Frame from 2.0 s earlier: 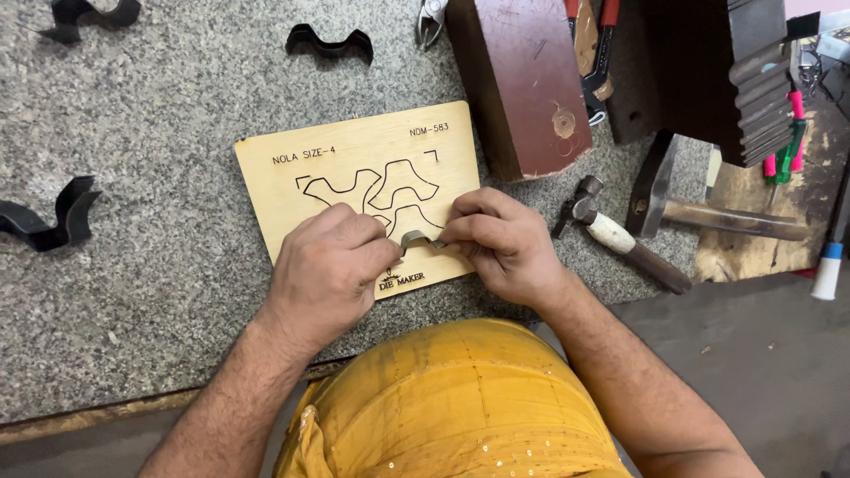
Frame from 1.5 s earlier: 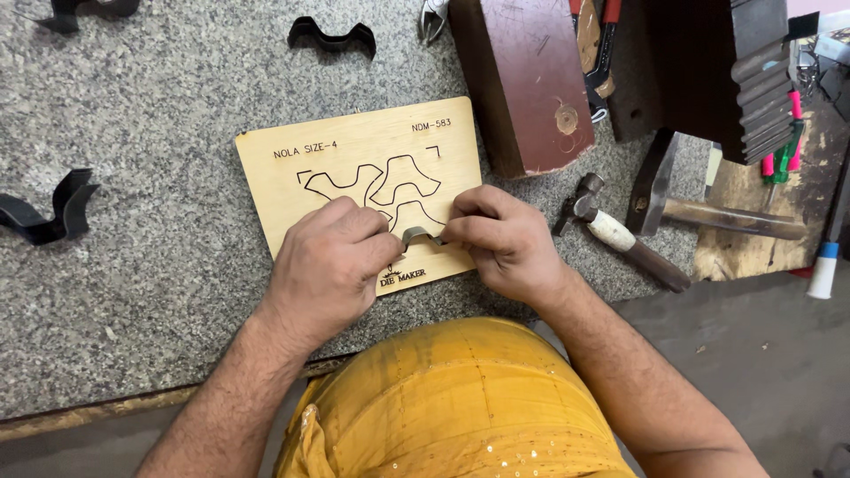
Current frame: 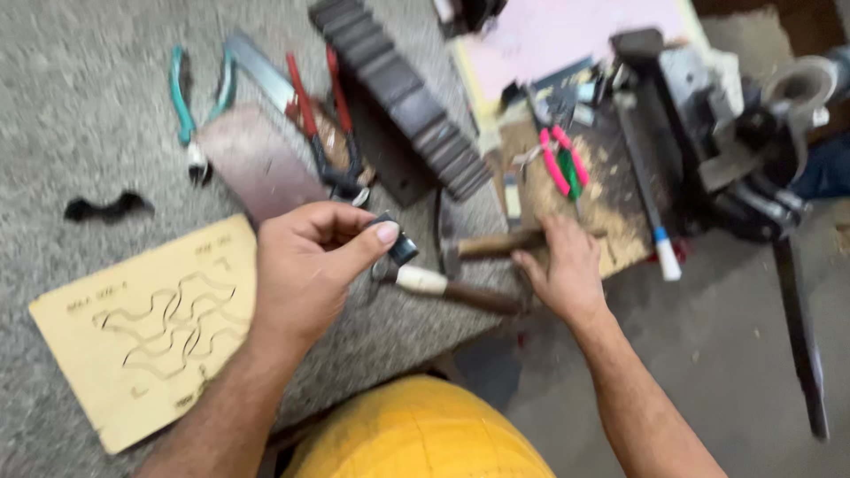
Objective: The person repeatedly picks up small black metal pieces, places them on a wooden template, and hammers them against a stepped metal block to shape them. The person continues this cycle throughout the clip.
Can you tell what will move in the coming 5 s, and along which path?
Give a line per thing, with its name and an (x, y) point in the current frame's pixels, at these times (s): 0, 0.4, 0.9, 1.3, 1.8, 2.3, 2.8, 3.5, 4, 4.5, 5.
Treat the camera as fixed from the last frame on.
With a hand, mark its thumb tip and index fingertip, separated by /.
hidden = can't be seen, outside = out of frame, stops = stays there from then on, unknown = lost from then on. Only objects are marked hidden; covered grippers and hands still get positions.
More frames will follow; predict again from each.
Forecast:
bent black metal strip: (396, 240) (451, 154) (459, 147) (470, 159) (471, 161) (476, 164) (468, 169) (474, 171) (472, 174) (470, 166) (476, 162)
large wooden-handled cross-peen hammer: (494, 244) (515, 262) (623, 219) (609, 224) (597, 236) (595, 235) (583, 241) (601, 254) (596, 277) (580, 250) (579, 246)
left hand: (383, 232)/(383, 230) (443, 136)/(433, 140) (450, 118)/(442, 123) (467, 141)/(458, 148) (464, 140)/(450, 138) (474, 151)/(463, 156) (468, 147)/(458, 155) (470, 148)/(462, 157) (469, 154)/(461, 162) (474, 154)/(463, 158) (475, 152)/(470, 155)
right hand: (519, 262)/(538, 228) (560, 303)/(569, 277) (621, 297)/(606, 263) (610, 301)/(597, 267) (607, 310)/(601, 263) (616, 319)/(632, 253) (617, 323)/(634, 258) (615, 322)/(622, 274) (617, 332)/(610, 305) (621, 331)/(631, 270) (616, 330)/(628, 268)

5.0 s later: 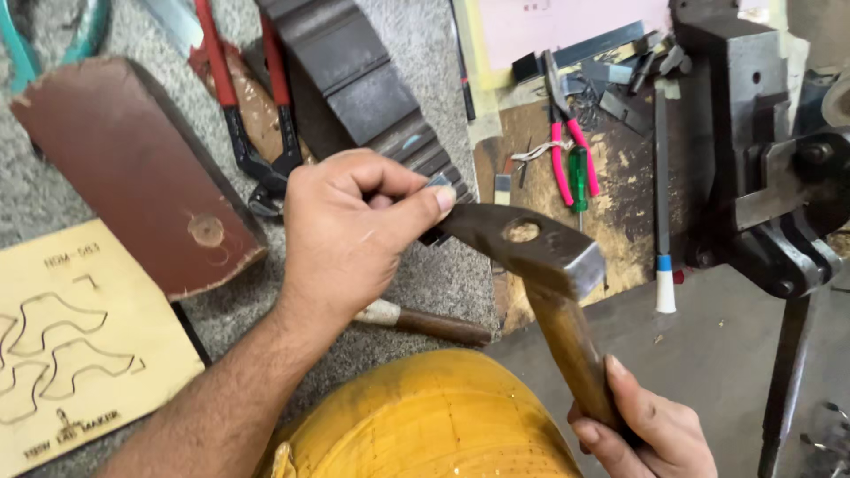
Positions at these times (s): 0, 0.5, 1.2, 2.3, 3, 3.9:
bent black metal strip: (437, 212) (441, 222) (70, 387) outside outside outside
large wooden-handled cross-peen hammer: (562, 325) (607, 333) (450, 270) (448, 283) stops
left hand: (438, 199)/(431, 200) (439, 200)/(430, 200) (65, 410)/(50, 386) (78, 400)/(60, 379) (60, 411)/(37, 383) (63, 421)/(46, 371)
right hand: (585, 429)/(617, 366) (605, 424)/(647, 378) (502, 335)/(497, 297) (130, 378)/(93, 370) (156, 362)/(103, 366) (163, 368)/(106, 371)

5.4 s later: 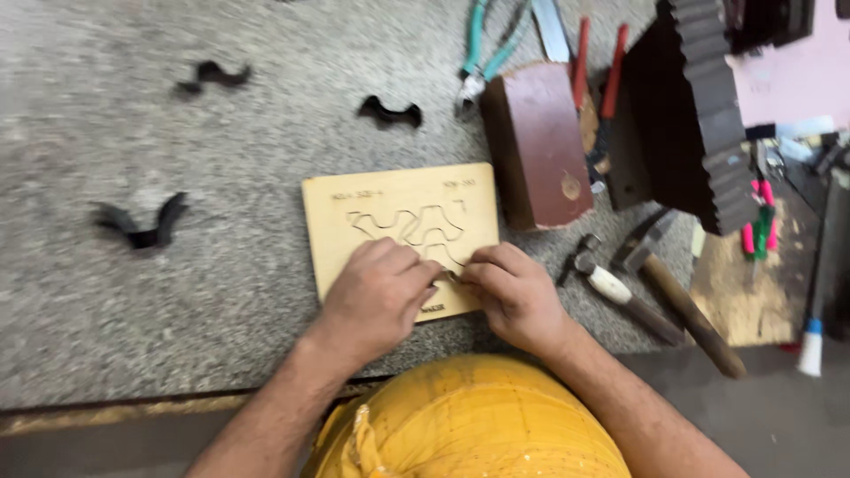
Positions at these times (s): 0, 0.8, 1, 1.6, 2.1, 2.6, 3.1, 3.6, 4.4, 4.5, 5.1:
bent black metal strip: (446, 275) (240, 84) stops
bent black metal strip: (390, 113) (390, 113) (390, 113) (403, 95) (444, 267) (455, 262) (453, 269) (454, 260) (458, 259) stops
left hand: (439, 293)/(439, 273) (234, 112)/(218, 87) (323, 125)/(307, 85) (380, 108)/(381, 64) (409, 253)/(432, 242) (430, 269)/(433, 218) (433, 288)/(434, 264) (432, 277)/(441, 260) (424, 271)/(442, 259) stops
right hand: (476, 287)/(465, 274) (454, 284)/(457, 274) (456, 287)/(458, 276) (459, 286)/(460, 276) (477, 273)/(480, 252) (456, 280)/(458, 220) (462, 287)/(467, 252) (467, 281)/(468, 246) stops

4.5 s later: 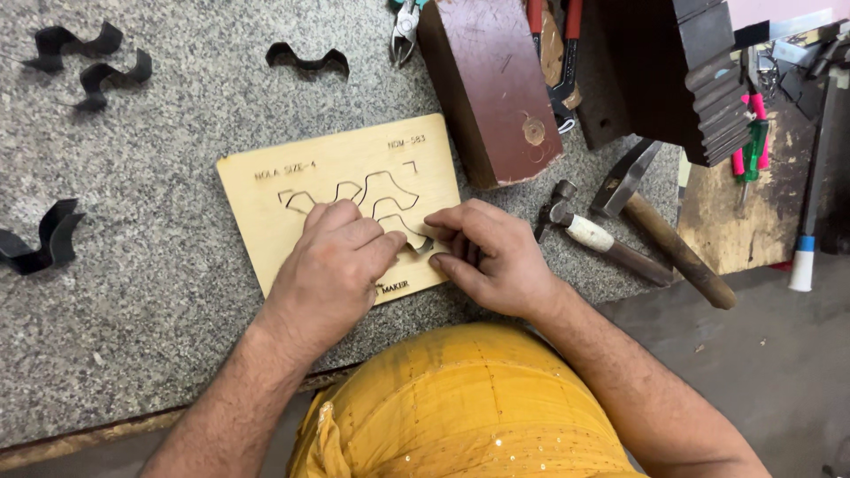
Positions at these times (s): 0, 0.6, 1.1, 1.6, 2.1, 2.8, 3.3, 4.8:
bent black metal strip: (414, 246) (415, 243) (434, 246) (630, 202) (663, 183) (630, 83) (641, 85) (641, 128)
large wooden-handled cross-peen hammer: (657, 231) (657, 231) (657, 231) (637, 241) (665, 241) stops
small hammer with white-taped handle: (603, 242) (603, 242) (603, 242) (603, 242) (601, 269) (773, 216) (767, 148) (729, 236)
left hand: (382, 258)/(401, 240) (377, 261)/(399, 243) (428, 264)/(432, 233) (627, 227)/(622, 209) (667, 199)/(660, 187) (636, 103)/(623, 98) (632, 113)/(618, 89) (616, 155)/(607, 136)
right hand: (436, 262)/(430, 222) (438, 264)/(434, 222) (611, 272)/(627, 250) (649, 268)/(669, 246) (615, 305)/(620, 276) (778, 257)/(743, 227) (774, 198)/(801, 142) (741, 284)/(765, 239)

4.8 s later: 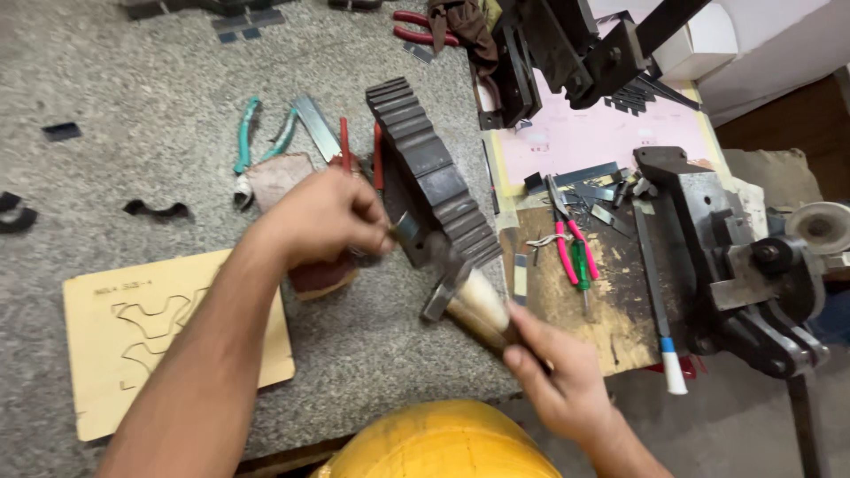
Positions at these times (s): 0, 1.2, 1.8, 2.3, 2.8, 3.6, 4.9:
bent black metal strip: (405, 230) (235, 334) (236, 335) (235, 335) (236, 335) (393, 350) (471, 212)
large wooden-handled cross-peen hammer: (475, 323) (475, 323) (475, 323) (475, 323) (475, 323) (475, 323) (578, 320)
small hammer with white-taped handle: (491, 309) (421, 342) stops
left hand: (381, 252)/(377, 238) (203, 352)/(220, 333) (200, 356)/(219, 336) (205, 351)/(219, 337) (202, 355)/(216, 339) (397, 353)/(398, 348) (473, 203)/(467, 203)
right hand: (513, 354)/(514, 309) (324, 388)/(325, 379) (330, 387)/(330, 376) (329, 386)/(327, 374) (330, 390)/(330, 379) (416, 386)/(411, 374) (579, 399)/(607, 342)

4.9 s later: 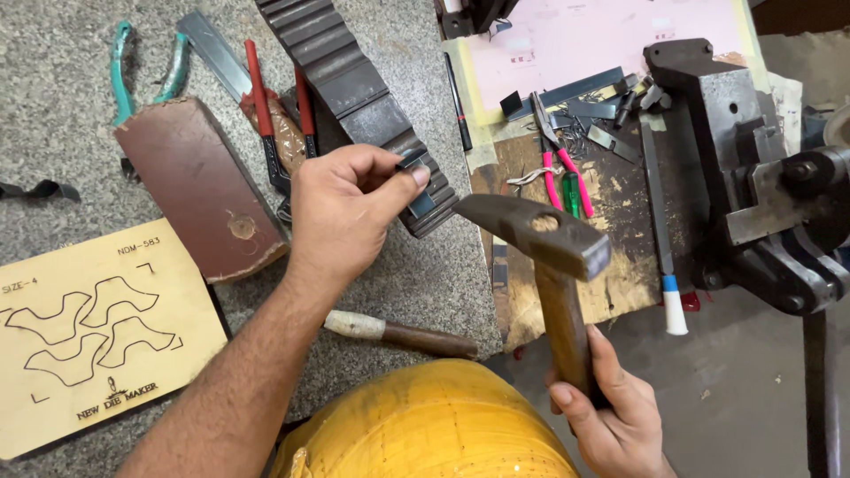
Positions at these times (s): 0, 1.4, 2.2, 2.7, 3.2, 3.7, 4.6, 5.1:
bent black metal strip: (417, 186) (421, 190) (162, 341) (119, 372) (109, 368) (144, 359) (148, 361) (153, 357)
large wooden-handled cross-peen hammer: (559, 303) (532, 298) (462, 306) (477, 309) stops
left hand: (417, 175)/(412, 174) (421, 178)/(415, 179) (165, 389)/(150, 341) (92, 399)/(111, 375) (97, 398)/(84, 355) (115, 378)/(124, 361) (111, 375)/(129, 361) (118, 377)/(130, 360)
right hand: (560, 392)/(593, 330) (554, 390)/(574, 326) (517, 364)/(519, 323) (364, 421)/(363, 405) (308, 396)/(311, 390) (305, 387)/(306, 385) (310, 384)/(312, 384) (313, 383)/(314, 383)

